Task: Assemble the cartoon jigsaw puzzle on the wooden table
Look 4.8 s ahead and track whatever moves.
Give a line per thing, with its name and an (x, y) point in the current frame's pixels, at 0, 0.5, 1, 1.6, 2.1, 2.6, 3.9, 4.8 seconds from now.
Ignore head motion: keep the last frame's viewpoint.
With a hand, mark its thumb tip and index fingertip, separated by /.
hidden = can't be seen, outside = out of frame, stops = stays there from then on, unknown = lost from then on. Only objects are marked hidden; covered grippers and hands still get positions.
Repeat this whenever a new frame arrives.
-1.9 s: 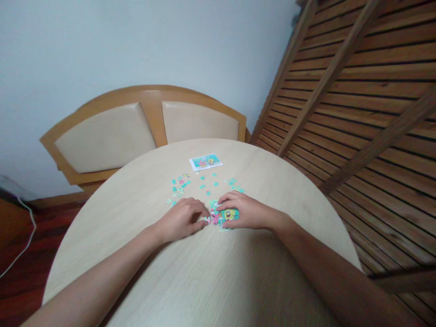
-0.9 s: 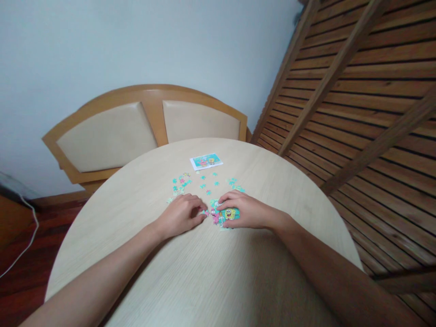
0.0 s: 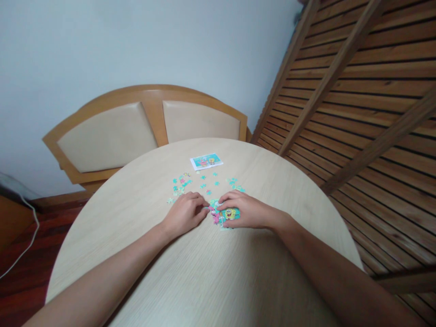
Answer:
pink puzzle piece: (183, 181) (183, 181) (183, 181) hidden hidden (183, 188) (187, 188) (211, 217)
left hand: (208, 210)/(209, 210) (205, 209)/(206, 208) (207, 211)/(201, 214) (187, 194)/(190, 191) (187, 191)/(190, 191) (187, 191)/(191, 188) (189, 189)/(190, 189) (212, 221)/(211, 212)

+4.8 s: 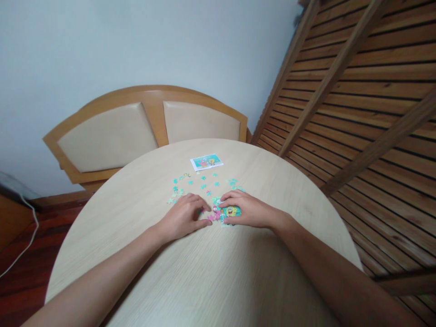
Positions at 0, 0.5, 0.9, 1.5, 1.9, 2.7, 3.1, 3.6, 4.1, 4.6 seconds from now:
pink puzzle piece with teal edge: hidden hidden hidden hidden (187, 212) (201, 214) (208, 213) (209, 212) stops
left hand: (212, 222)/(211, 213) (212, 219)/(211, 217) (213, 219)/(214, 216) (212, 222)/(216, 223) (185, 210)/(185, 209) (199, 214)/(199, 217) (208, 212)/(209, 215) (208, 213)/(210, 215) (210, 210)/(212, 214) (209, 208)/(211, 210)

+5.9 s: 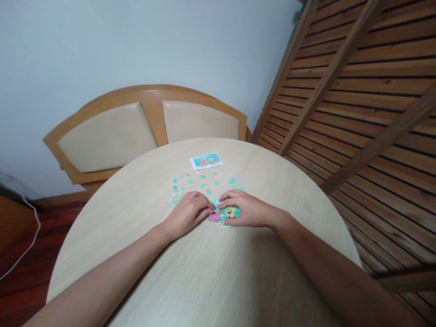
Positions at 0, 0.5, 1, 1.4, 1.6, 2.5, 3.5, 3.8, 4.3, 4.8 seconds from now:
left hand: (213, 212)/(214, 212) (213, 212)/(215, 212) (207, 210)/(210, 206) (200, 209)/(202, 208) (202, 210)/(204, 208) (205, 214)/(206, 211) (206, 211)/(206, 210) (207, 211)/(206, 210) (206, 211)/(206, 204) (202, 202)/(206, 194)

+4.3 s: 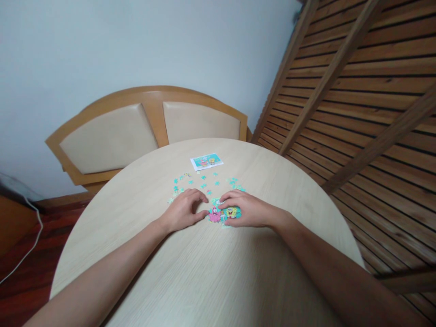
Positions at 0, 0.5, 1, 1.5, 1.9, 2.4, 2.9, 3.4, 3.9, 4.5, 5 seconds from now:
teal puzzle piece: (210, 193) (205, 197) (203, 201) (205, 202) (204, 202) (205, 203) (209, 205) stops
left hand: (207, 211)/(207, 204) (203, 203)/(207, 194) (201, 203)/(207, 196) (202, 202)/(207, 198) (202, 204)/(205, 203) (204, 205)/(206, 202) (208, 205)/(208, 207) (206, 206)/(208, 208) (208, 207)/(209, 209) (189, 189)/(189, 180) (191, 186)/(192, 179)
right hand: (226, 224)/(218, 211) (226, 224)/(218, 211) (225, 224)/(218, 211) (226, 225)/(218, 211) (225, 224)/(217, 211) (226, 224)/(217, 211) (224, 225)/(216, 212) (222, 224)/(213, 209) (220, 226)/(211, 210) (221, 214)/(216, 205) (221, 214)/(217, 204)

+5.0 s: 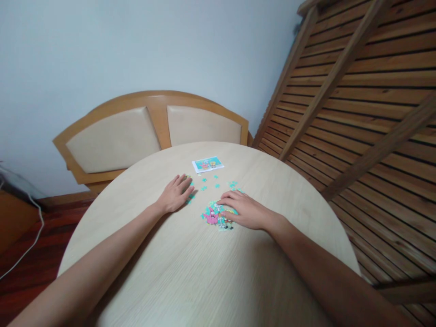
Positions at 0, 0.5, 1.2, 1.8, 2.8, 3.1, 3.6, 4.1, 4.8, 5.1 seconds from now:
assembled cartoon puzzle section: (221, 215) (221, 215) (225, 207) (223, 206) (223, 207) (223, 207) (223, 210) stops
yellow-green puzzle piece: hidden hidden (199, 215) (210, 228) (211, 231) (213, 230) (215, 231) (217, 226) (219, 224) hidden
left hand: (192, 188)/(193, 181) (205, 201)/(204, 196) (198, 215)/(200, 219) (212, 235)/(214, 229) (213, 237)/(211, 231) (213, 233)/(212, 231) (213, 231)/(216, 231) (216, 226)/(216, 226) (219, 226)/(219, 228) (219, 230)/(220, 230)

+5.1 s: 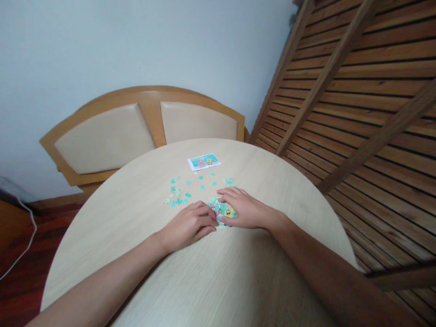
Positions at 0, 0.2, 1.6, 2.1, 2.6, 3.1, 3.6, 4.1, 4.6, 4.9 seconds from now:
dark multicolored puzzle piece: hidden hidden (203, 231) (204, 219) (206, 217) (207, 217) stops
left hand: (217, 229)/(218, 229) (216, 228)/(218, 228) (197, 228)/(201, 231) (200, 219)/(205, 224) (207, 217)/(207, 220) (209, 217)/(207, 220) (207, 220)/(210, 217) (207, 226)/(211, 223) (180, 200)/(182, 193) (169, 195)/(169, 192)
right hand: (222, 220)/(217, 203) (221, 219)/(217, 203) (221, 214)/(216, 199) (221, 214)/(217, 199) (221, 214)/(216, 199) (220, 214)/(216, 199) (220, 214)/(216, 200) (220, 214)/(216, 199) (237, 194)/(233, 188) (243, 187)/(238, 188)

